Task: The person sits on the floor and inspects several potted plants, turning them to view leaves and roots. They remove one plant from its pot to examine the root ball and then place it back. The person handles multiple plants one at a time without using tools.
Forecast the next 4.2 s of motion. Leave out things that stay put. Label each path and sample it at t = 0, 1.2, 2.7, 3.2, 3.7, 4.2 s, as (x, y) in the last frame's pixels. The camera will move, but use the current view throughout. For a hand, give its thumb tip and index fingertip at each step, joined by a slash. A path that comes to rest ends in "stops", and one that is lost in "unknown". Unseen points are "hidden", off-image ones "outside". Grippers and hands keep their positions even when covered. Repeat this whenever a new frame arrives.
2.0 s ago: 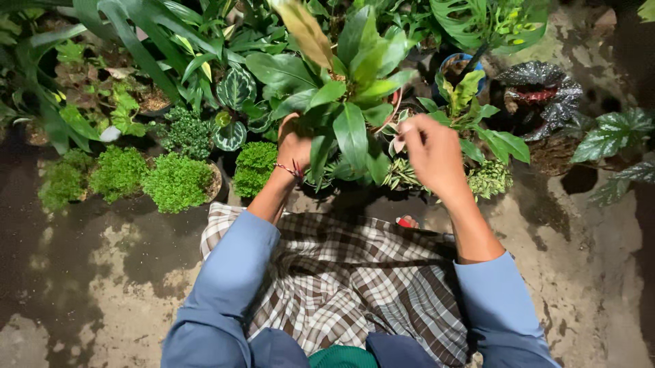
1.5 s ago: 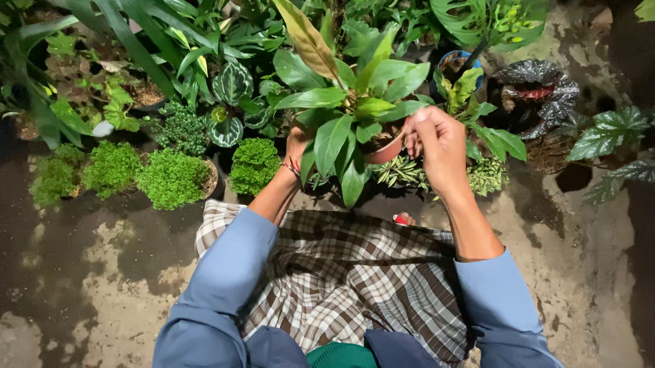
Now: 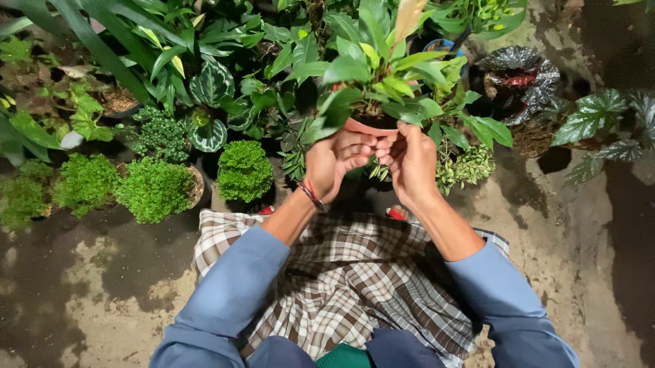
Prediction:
leafy green plant with one yellow leaf: (381, 77) (395, 113) (385, 118) (376, 110) (369, 103) (369, 99)
terracotta-colored plastic pot: (372, 121) (380, 169) (374, 163) (375, 148) (372, 141) (374, 137)
left hand: (337, 124)/(365, 134) (364, 153)/(373, 174) (355, 166)/(363, 174) (349, 154)/(361, 162) (347, 140)/(360, 160) (346, 137)/(359, 155)
right hand: (404, 124)/(391, 136) (484, 88)/(485, 62) (487, 81)/(466, 85) (472, 85)/(464, 94) (429, 103)/(432, 107) (436, 97)/(440, 88)

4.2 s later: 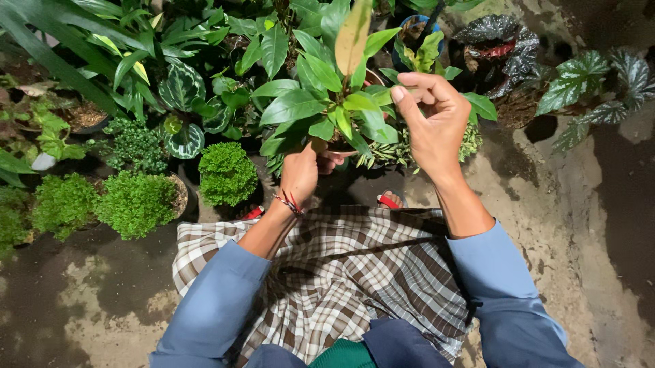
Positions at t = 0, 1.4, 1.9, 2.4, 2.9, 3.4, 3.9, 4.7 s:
leafy green plant with one yellow leaf: (336, 97) (309, 86) (295, 80) (312, 89) (321, 86) (342, 96) (356, 92) (359, 95)
terracotta-colored plastic pot: (346, 135) (317, 116) (318, 109) (326, 131) (332, 142) (341, 146) (351, 137) (351, 139)
left hand: (318, 138)/(334, 154) (294, 127)/(309, 142) (290, 139)/(306, 143) (301, 137)/(324, 148) (306, 136)/(323, 148) (322, 142)/(332, 163) (331, 150)/(342, 166) (332, 148)/(337, 157)
right hand: (398, 90)/(401, 79) (354, 135)/(348, 141) (350, 138)/(350, 145) (361, 115)/(363, 116) (377, 104)/(381, 94) (348, 139)/(357, 108) (351, 119)/(361, 104) (347, 127)/(361, 106)

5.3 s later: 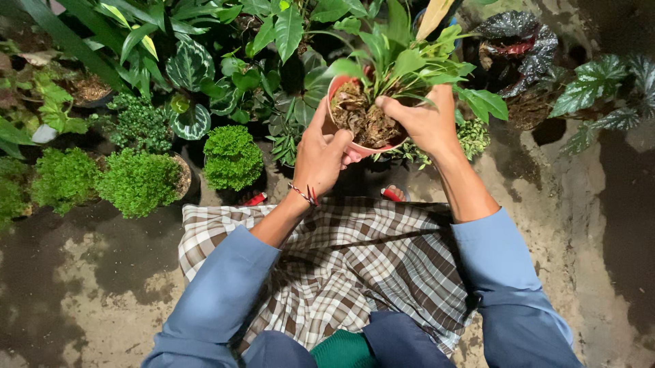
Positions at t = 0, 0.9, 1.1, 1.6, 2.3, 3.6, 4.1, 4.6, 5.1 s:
leafy green plant with one yellow leaf: (399, 72) (413, 60) (414, 59) (423, 57) (442, 59) (439, 69) (421, 71) (395, 89) (377, 91)
terracotta-colored plastic pot: (368, 112) (370, 106) (372, 106) (379, 112) (378, 111) (372, 112) (368, 109) (363, 111) (362, 126)
right hand: (379, 101)/(393, 82) (406, 81)/(417, 73) (414, 78)/(418, 70) (440, 70)/(440, 72) (458, 70)/(442, 58) (422, 92)/(457, 66) (406, 108)/(426, 79) (379, 122)/(392, 92) (389, 128)/(401, 87)

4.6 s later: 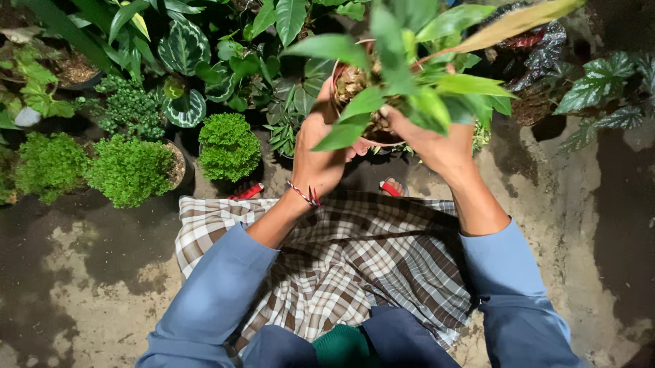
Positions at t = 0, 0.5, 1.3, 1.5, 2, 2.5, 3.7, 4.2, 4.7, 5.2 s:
leafy green plant with one yellow leaf: (409, 77) (390, 78) (369, 61) (363, 58) (376, 65) (405, 70) (455, 58) (462, 54) (458, 55) (455, 60)
terracotta-colored plastic pot: (374, 100) (371, 115) (367, 103) (365, 118) (367, 120) (383, 121) (390, 112) (391, 112) (390, 111) (387, 104)
left hand: (355, 129)/(335, 66) (347, 124)/(332, 73) (339, 111)/(350, 126) (336, 112)/(347, 127) (340, 115)/(340, 110) (357, 130)/(360, 110) (358, 134)/(349, 86) (359, 136)/(349, 87) (360, 135)/(350, 86) (354, 135)/(338, 85)
right hand: (390, 112)/(405, 80) (401, 120)/(416, 75) (495, 54)/(490, 54) (478, 64)/(469, 73) (394, 122)/(426, 70) (391, 104)/(402, 89) (481, 67)/(463, 57) (488, 67)/(470, 57) (486, 66)/(466, 53) (486, 65)/(471, 74)

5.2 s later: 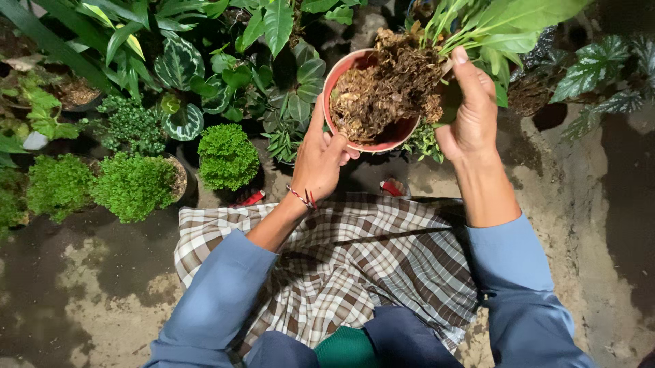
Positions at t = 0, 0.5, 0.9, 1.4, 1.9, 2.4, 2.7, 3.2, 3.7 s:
leafy green plant with one yellow leaf: (430, 53) (438, 49) (431, 63) (409, 121) (434, 107) (433, 105) (445, 102) (439, 101) (445, 105)
terracotta-colored plastic pot: (370, 102) (365, 101) (363, 105) (355, 150) (338, 191) (331, 171) (329, 179) stops
small potted plant with dark heart-shaped leaves: (340, 122) (340, 122) (340, 122) (340, 122) (340, 122) (340, 122) (340, 122) (326, 108) (324, 104)
left hand: (340, 135)/(322, 88) (338, 135)/(320, 85) (337, 135)/(317, 91) (330, 163)/(328, 135) (321, 202)/(320, 180) (315, 178)/(306, 159) (317, 159)/(309, 164) (313, 144)/(311, 147) (312, 145)/(306, 149)
right hand: (460, 55)/(447, 66) (471, 56)/(453, 38) (456, 64)/(445, 72) (440, 108)/(430, 119) (460, 105)/(441, 103) (462, 104)/(443, 102) (475, 106)/(454, 105) stops

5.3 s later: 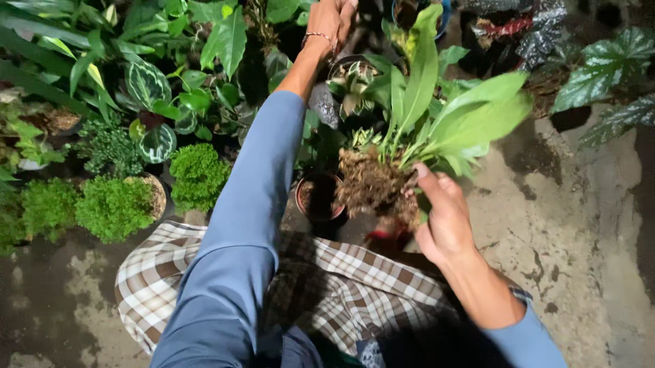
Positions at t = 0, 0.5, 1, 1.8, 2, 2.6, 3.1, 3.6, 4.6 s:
leafy green plant with one yellow leaf: (401, 158) (405, 151) (432, 140) (439, 161) (435, 157) (440, 148) (435, 145) (434, 146) (424, 143)
small potted plant with dark heart-shaped leaves: (319, 145) (319, 145) (319, 145) (304, 158) (306, 154) (301, 135) (315, 88) (328, 99) (328, 99)
potted plant with pink and cream variegated leaves: (353, 87) (336, 37) (335, 46) hidden hidden hidden hidden hidden hidden
left hand: (354, 1)/(349, 12) (345, 24)/(340, 30) (316, 45)/(314, 37) (298, 180)/(295, 184) (303, 184)/(301, 187) (301, 164)/(299, 171) (322, 112)/(323, 116) (308, 160)/(306, 152) (343, 158)/(334, 147)
right hand: (423, 168)/(412, 165) (434, 166)/(417, 153) (464, 156)/(446, 142) (483, 177)/(462, 157) (477, 173)/(456, 150) (480, 165)/(460, 148) (476, 156)/(455, 144) (481, 160)/(460, 151) (464, 154)/(443, 141)

